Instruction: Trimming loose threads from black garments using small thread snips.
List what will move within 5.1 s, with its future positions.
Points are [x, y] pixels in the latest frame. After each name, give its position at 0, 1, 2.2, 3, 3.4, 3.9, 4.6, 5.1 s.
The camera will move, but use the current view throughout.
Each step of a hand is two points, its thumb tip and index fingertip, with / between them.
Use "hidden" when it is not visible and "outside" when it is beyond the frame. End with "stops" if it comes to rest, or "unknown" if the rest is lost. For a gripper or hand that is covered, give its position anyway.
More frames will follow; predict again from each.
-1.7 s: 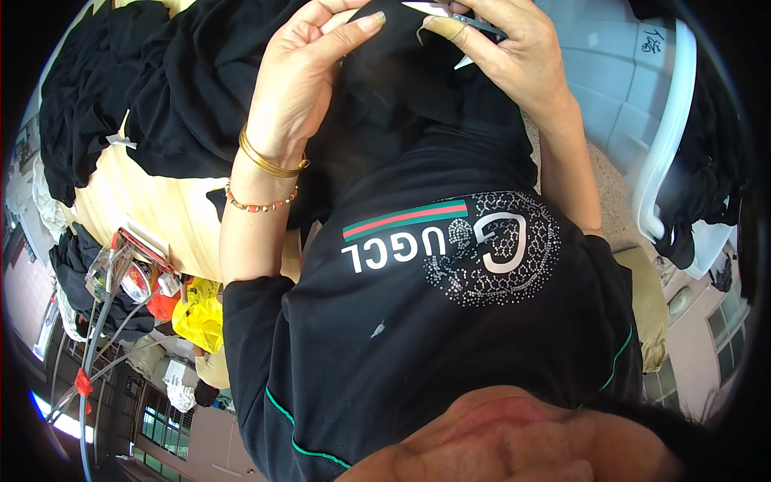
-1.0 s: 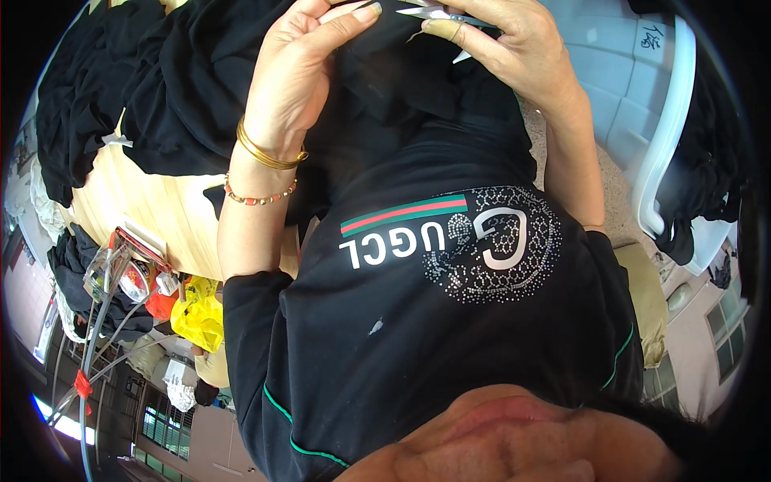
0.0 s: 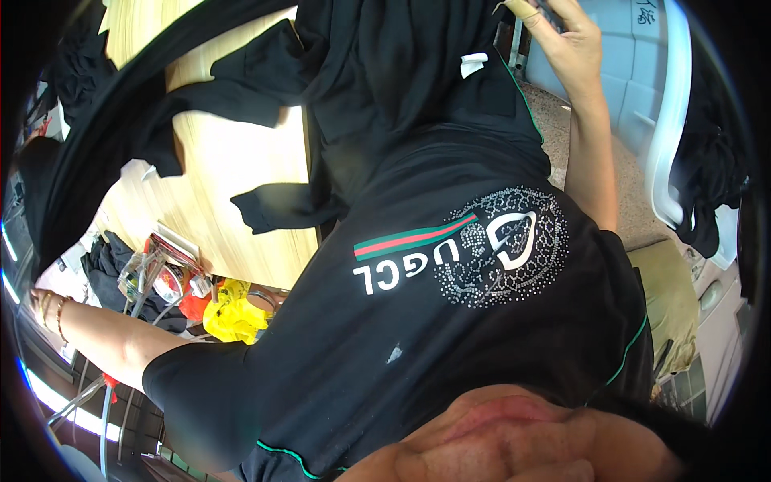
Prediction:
small thread snips: hidden [438, 80] [501, 14] outside outside [562, 18] [523, 18] [487, 22]
black garment: [127, 102] [120, 116] hidden [126, 130] stops
black buttoned garment with white tag: [385, 84] [385, 84] [274, 90] [279, 89] [282, 93] [301, 72] [302, 74] [294, 85]
right hand: [514, 6]/outside [412, 135]/[423, 119] [458, 22]/outside outside outside outside/[582, 11] outside [466, 26]/outside

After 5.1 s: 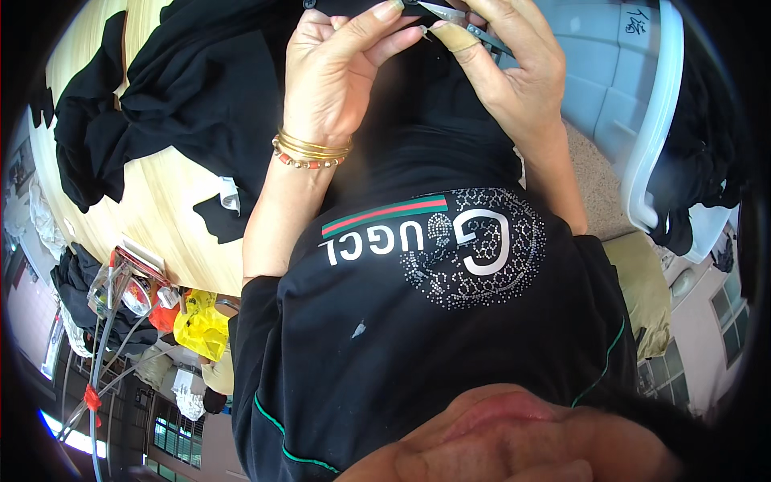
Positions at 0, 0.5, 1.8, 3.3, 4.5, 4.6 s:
small thread snips: [467, 24] [457, 28] [458, 2] hidden outside outside
black buttoned garment with white tag: [253, 90] [254, 92] [240, 86] [239, 77] [296, 81] [292, 83]
left hand: [380, 8]/outside [383, 8]/outside outside outside outside outside
right hand: [444, 27]/outside [433, 33]/outside [410, 2]/outside outside outside outside

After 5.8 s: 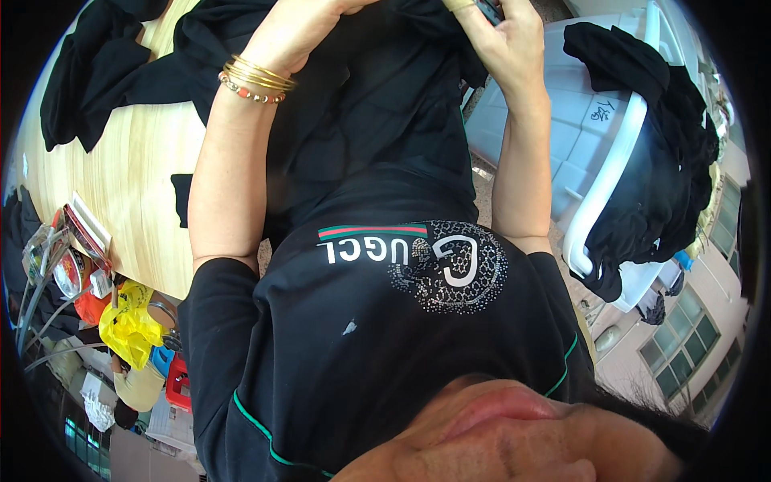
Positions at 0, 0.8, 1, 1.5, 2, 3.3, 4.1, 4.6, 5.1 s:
small thread snips: [488, 11] [424, 7] [417, 6] [496, 14] [527, 52] hidden [496, 100] [488, 95] [475, 90]
black buttoned garment with white tag: [337, 96] [323, 94] [326, 91] [329, 93] [197, 42] [314, 73] [287, 91] [282, 73] [286, 77]
left hand: outside outside outside [411, 34]/[406, 1] unknown
right hand: outside [422, 17]/outside [426, 16]/outside [484, 25]/outside [524, 58]/[530, 41] [498, 67]/[484, 63] [491, 83]/[484, 73] [476, 90]/[473, 86] [449, 85]/[458, 71]

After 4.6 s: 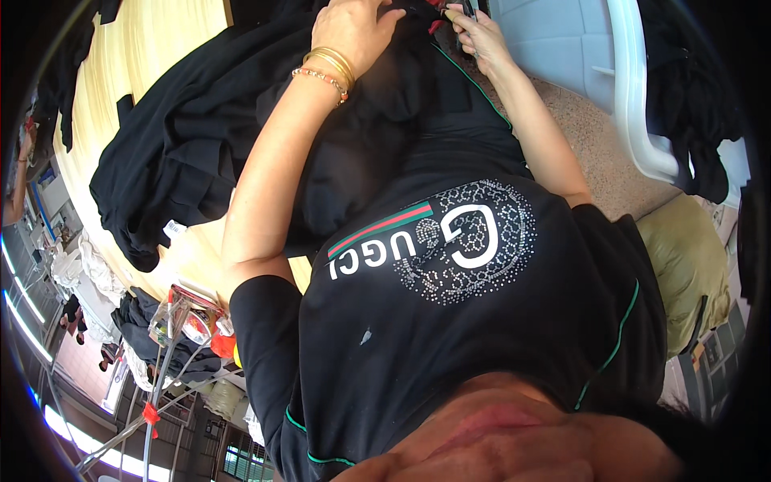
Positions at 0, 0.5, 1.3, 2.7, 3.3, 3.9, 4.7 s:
small thread snips: [466, 11] [444, 15] [442, 25] [415, 44] [413, 42] [407, 31] [414, 23]
black buttoned garment with white tag: [265, 120] [259, 129] [260, 130] [254, 133] [255, 137] [248, 130] [257, 125]
left hand: [393, 14]/[384, 1] [350, 33]/[344, 19] [380, 23]/[380, 34] [339, 45]/[353, 44] [348, 43]/[362, 42] [292, 55]/[303, 51] [363, 43]/[367, 18]
right hand: [450, 14]/[446, 12] [415, 28]/[415, 9] [425, 37]/[424, 37] [410, 55]/[391, 22] [410, 49]/[389, 25] [381, 59]/[381, 16] [395, 37]/[399, 29]

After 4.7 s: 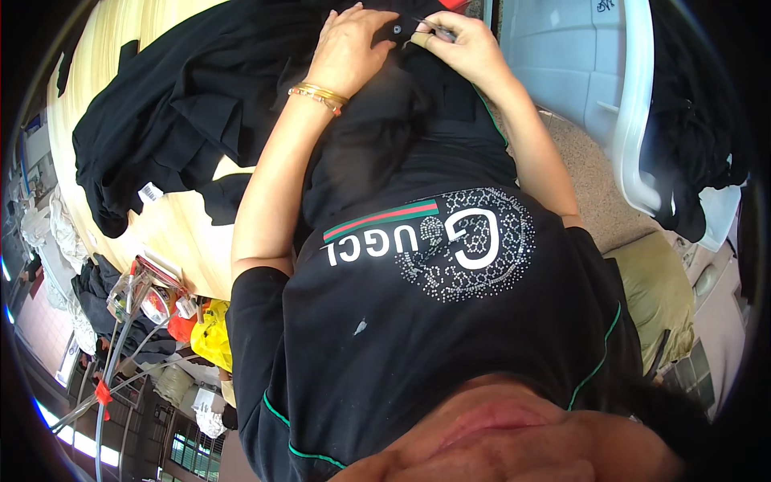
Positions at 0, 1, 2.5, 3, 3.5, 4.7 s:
black buttoned garment with white tag: [259, 96] [252, 92] [244, 98] [240, 102] [235, 104] [244, 100]
left hand: [385, 37]/[394, 14] [377, 11]/[391, 2] [361, 27]/[376, 12] [368, 42]/[375, 27] [376, 27]/outside [71, 164]/[58, 163]
right hand: [416, 38]/[422, 32] [433, 31]/outside [426, 25]/outside outside [420, 44]/[408, 9] [467, 16]/[461, 3]

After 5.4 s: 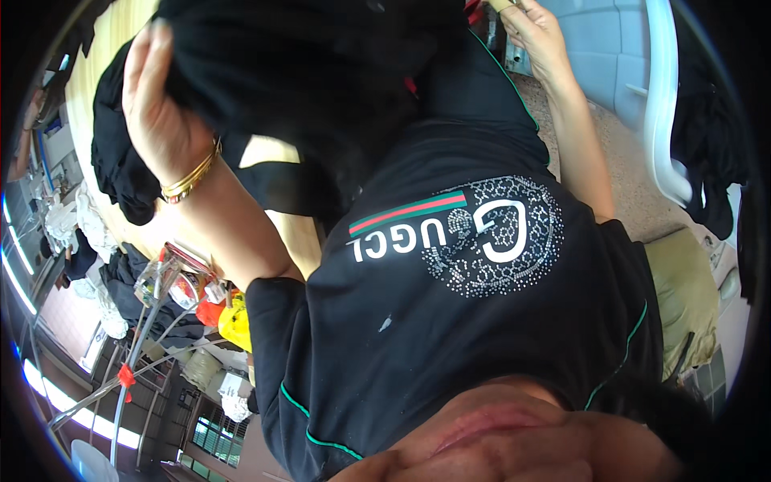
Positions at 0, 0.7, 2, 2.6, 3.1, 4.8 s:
small thread snips: hidden hidden [556, 14] [549, 34] [532, 38] [451, 44]
black buttoned garment with white tag: [289, 84] [288, 96] [300, 44] [304, 70] [293, 77] [309, 100]
left hand: [153, 53]/[156, 23] [130, 159]/[164, 172] [453, 18]/outside [390, 42]/[411, 26] [435, 70]/[396, 36] [408, 43]/[408, 13]
right hand: outside outside outside outside outside [449, 55]/[430, 22]

